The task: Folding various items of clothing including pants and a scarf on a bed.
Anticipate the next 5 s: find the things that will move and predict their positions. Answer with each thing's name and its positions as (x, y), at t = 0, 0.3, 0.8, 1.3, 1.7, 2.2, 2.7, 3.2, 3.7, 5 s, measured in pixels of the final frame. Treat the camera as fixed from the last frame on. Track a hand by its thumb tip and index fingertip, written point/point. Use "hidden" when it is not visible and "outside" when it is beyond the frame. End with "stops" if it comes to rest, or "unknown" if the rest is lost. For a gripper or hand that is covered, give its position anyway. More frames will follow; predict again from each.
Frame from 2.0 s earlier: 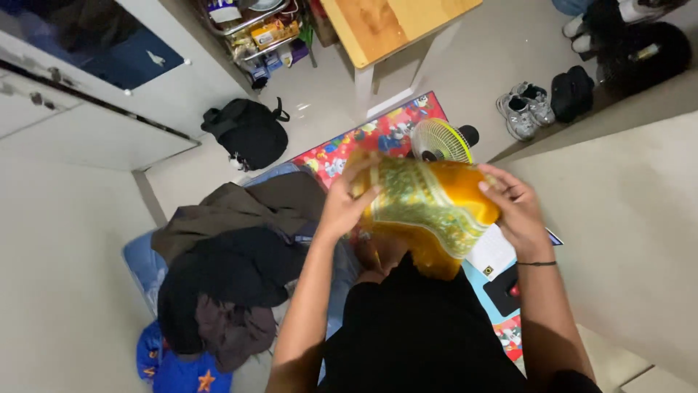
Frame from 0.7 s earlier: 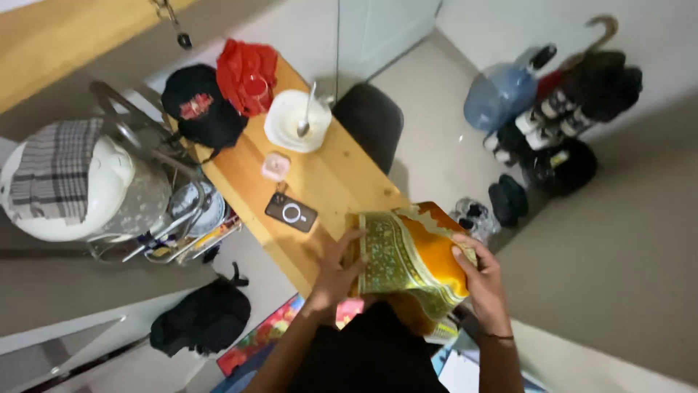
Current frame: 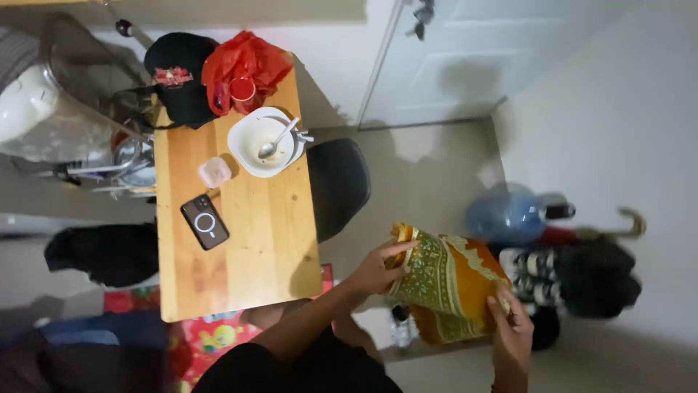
orange and green patterned scarf: (447, 284) (498, 226) (487, 149) (405, 139) (382, 133) (373, 125) (347, 81) hidden hidden hidden
black pants: (204, 254) (204, 254) (204, 254) (204, 254) (204, 254) (204, 254) (204, 254) (204, 254) (204, 254) (132, 232)
left hand: (410, 268)/(419, 242) (457, 244)/(460, 211) (495, 214)/(472, 184) (442, 164)/(412, 165) (407, 154)/(389, 149) (388, 152)/(370, 149) (337, 175)/(320, 183) (211, 341)/(210, 336) (173, 306)/(177, 305) (134, 263)/(136, 257)
right hand: (496, 297)/(500, 284) (549, 253)/(555, 236) (540, 140)/(526, 129) (422, 115)/(418, 105) (390, 112)/(390, 109) (386, 110)/(388, 104) (323, 144)/(321, 146) (197, 264)/(199, 264) (158, 266)/(161, 267) (141, 268)/(142, 261)

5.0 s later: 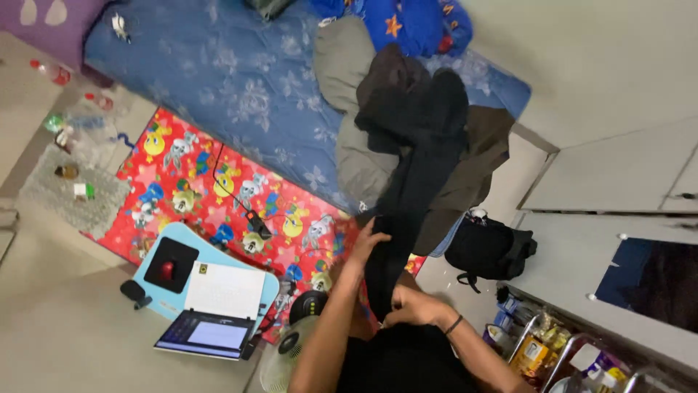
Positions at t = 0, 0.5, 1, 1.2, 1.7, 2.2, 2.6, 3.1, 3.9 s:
black pants: (420, 175) (375, 206) (343, 210) (297, 175) (145, 253) (219, 222) (270, 227) (227, 290) (178, 294)
brown leather belt: hidden hidden hidden hidden (296, 85) (280, 188) (264, 291) (115, 317) (115, 311)
left hand: (382, 232)/(389, 221) (316, 266)/(326, 237) (304, 262)/(308, 221) (260, 248)/(266, 207) outside outside/(8, 255) (223, 296)/(229, 299) (127, 349)/(139, 305) (121, 342)/(95, 332)
right hand: (385, 321)/(395, 317) (422, 210)/(404, 218) (383, 209)/(388, 220) (343, 231)/(338, 233) (276, 193)/(266, 187) (322, 177)/(308, 165) (273, 213)/(247, 206) (274, 293)/(255, 268) (242, 298)/(237, 283)

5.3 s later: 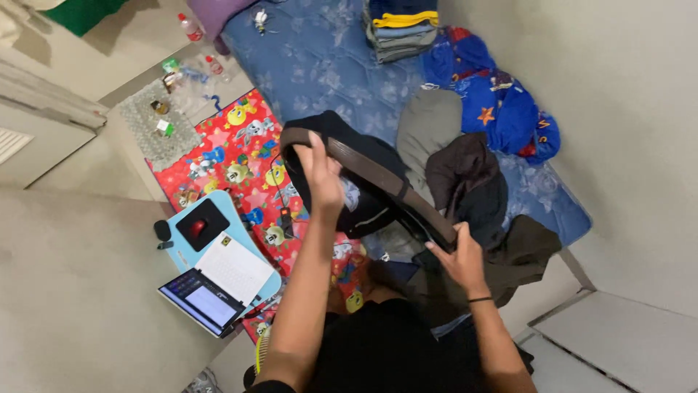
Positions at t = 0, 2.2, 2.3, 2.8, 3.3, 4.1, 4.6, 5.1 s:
black pants: (351, 175) outside outside outside (304, 84) (341, 5) (333, 27) (341, 56)
brown leather belt: (376, 175) (495, 31) (496, 39) (421, 44) (427, 49) stops
left hand: (313, 139)/(310, 124) outside outside outside (320, 61)/(318, 58) outside (326, 26)/outside (304, 12)/outside
right hand: (430, 241)/(453, 227) outside outside outside (341, 79)/(342, 78) outside outside/(338, 12) (349, 12)/(363, 9)

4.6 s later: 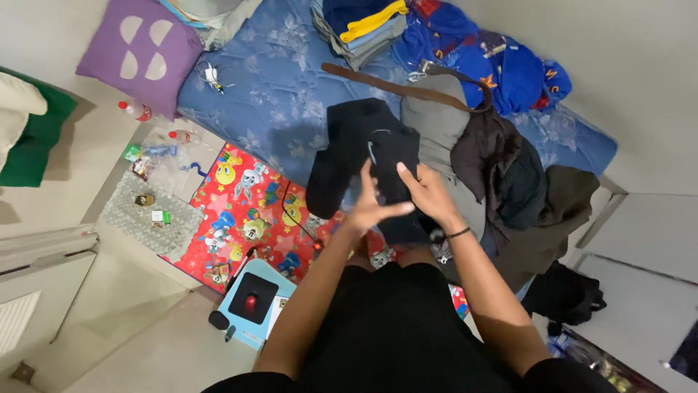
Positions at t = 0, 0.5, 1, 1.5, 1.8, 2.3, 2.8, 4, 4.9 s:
black pants: (365, 153) (384, 176) (397, 170) (403, 176) (400, 179) (376, 119) (389, 120) (339, 122) (336, 133)
left hand: (409, 204)/(374, 155) (359, 179)/(353, 157) (305, 177)/(303, 165) (329, 176)/(323, 181) (337, 191)/(332, 181) (304, 87)/(306, 65) (300, 161)/(301, 143) (328, 202)/(324, 188) (345, 179)/(339, 171)
right hand: (399, 168)/(399, 170) (424, 180)/(431, 167) (514, 186)/(507, 167) (487, 200)/(498, 199) (487, 193)/(501, 188) (487, 75)/(492, 57) (484, 99)/(481, 94) (381, 194)/(381, 188) (371, 153)/(371, 160)

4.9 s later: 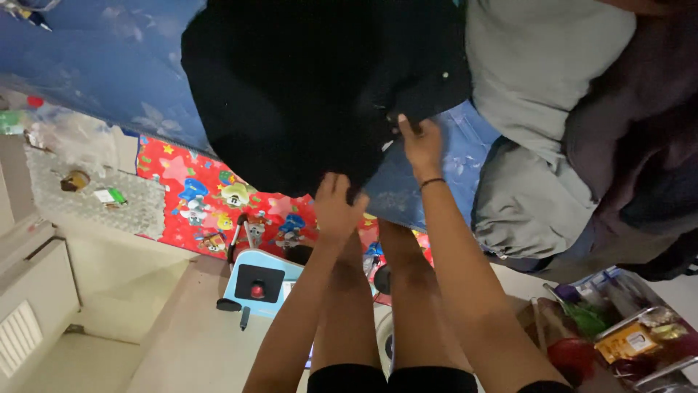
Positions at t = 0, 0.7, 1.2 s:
left hand: (361, 194)/(348, 180) (373, 188)/(366, 174) (379, 180)/(374, 167)
right hand: (400, 117)/(400, 129) (402, 148)/(404, 150) (398, 161)/(401, 149)

